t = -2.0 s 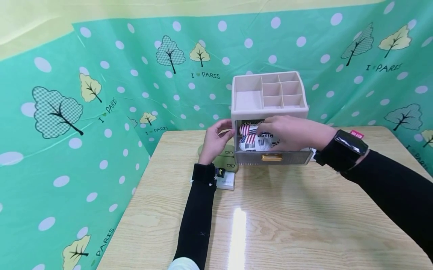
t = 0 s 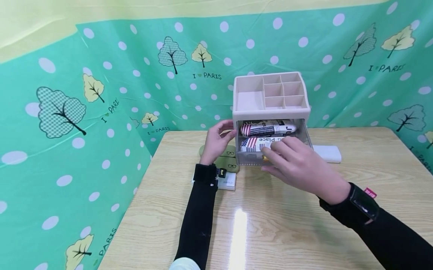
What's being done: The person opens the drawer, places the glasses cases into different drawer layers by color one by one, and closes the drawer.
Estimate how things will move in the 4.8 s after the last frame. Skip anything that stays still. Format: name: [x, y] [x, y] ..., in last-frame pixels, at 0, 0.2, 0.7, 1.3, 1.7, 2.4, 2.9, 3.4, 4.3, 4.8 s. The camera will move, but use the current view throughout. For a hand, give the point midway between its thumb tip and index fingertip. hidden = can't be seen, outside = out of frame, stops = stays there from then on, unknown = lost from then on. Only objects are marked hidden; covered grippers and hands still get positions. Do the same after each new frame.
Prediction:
large translucent gray drawer with gold handle: [274, 153] [275, 153] [275, 153] [275, 154] [275, 152] [275, 149] [274, 145] [273, 140] [272, 133] [272, 130]
right hand: [261, 160] [262, 162] [268, 162] [269, 159] [269, 158] [268, 152] [270, 147] [269, 141] [269, 133] [268, 129]

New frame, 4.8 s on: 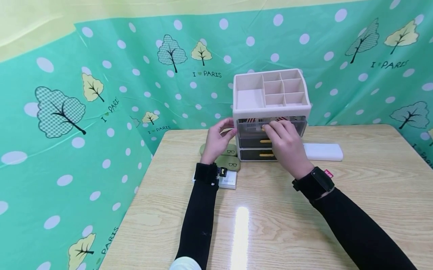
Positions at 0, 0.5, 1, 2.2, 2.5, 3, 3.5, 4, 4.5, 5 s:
right hand: [268, 128] [268, 125] [267, 124] [266, 123] [265, 125] [264, 134] [265, 142] [264, 140] stops

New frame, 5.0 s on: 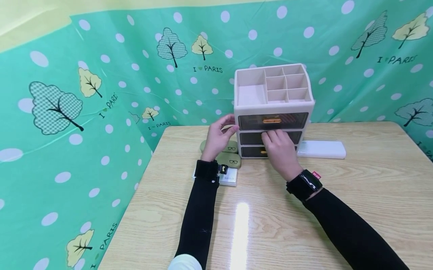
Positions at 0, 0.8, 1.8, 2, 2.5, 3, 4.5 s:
shallow translucent gray drawer with gold handle: [271, 138] [271, 139] [272, 145] [272, 146] [273, 149] [274, 152] [275, 158]
right hand: [265, 136] [265, 137] [266, 145] [267, 148] [269, 154] [269, 160] [270, 174]

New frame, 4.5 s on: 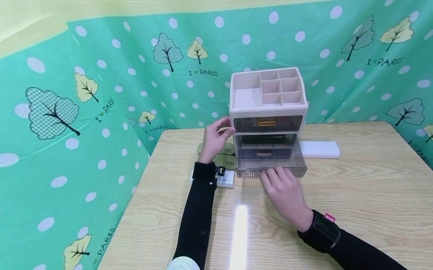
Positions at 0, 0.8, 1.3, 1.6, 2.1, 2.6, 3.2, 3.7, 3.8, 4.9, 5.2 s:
right hand: [265, 175] [264, 174] [260, 175] [258, 175] [271, 162] [296, 142] [309, 137] [308, 146] [308, 146] [304, 153] [305, 154]

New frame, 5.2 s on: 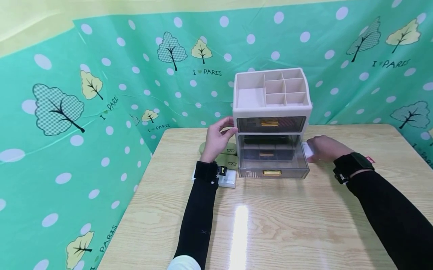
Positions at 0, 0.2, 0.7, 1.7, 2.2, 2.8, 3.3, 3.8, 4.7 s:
white glasses case: [314, 150] [316, 149] [324, 142] [342, 122] [337, 114] [296, 123] [273, 134] [267, 143] [265, 152]
right hand: [308, 155] [311, 155] [322, 148] [339, 128] [335, 119] [296, 127] [271, 138] [263, 146] [261, 157]

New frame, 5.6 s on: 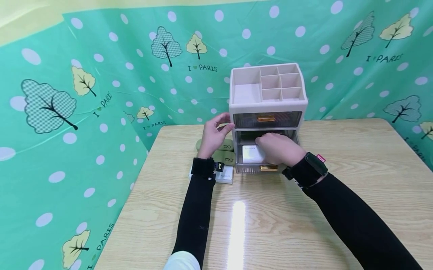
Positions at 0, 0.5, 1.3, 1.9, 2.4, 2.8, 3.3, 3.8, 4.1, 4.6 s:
white glasses case: [262, 154] [264, 154] [265, 146] [265, 145] [265, 143] stops
right hand: [261, 156] [267, 153] [269, 151] [273, 152] [273, 148] [272, 146] [273, 144] [272, 143] [266, 141] [265, 129]

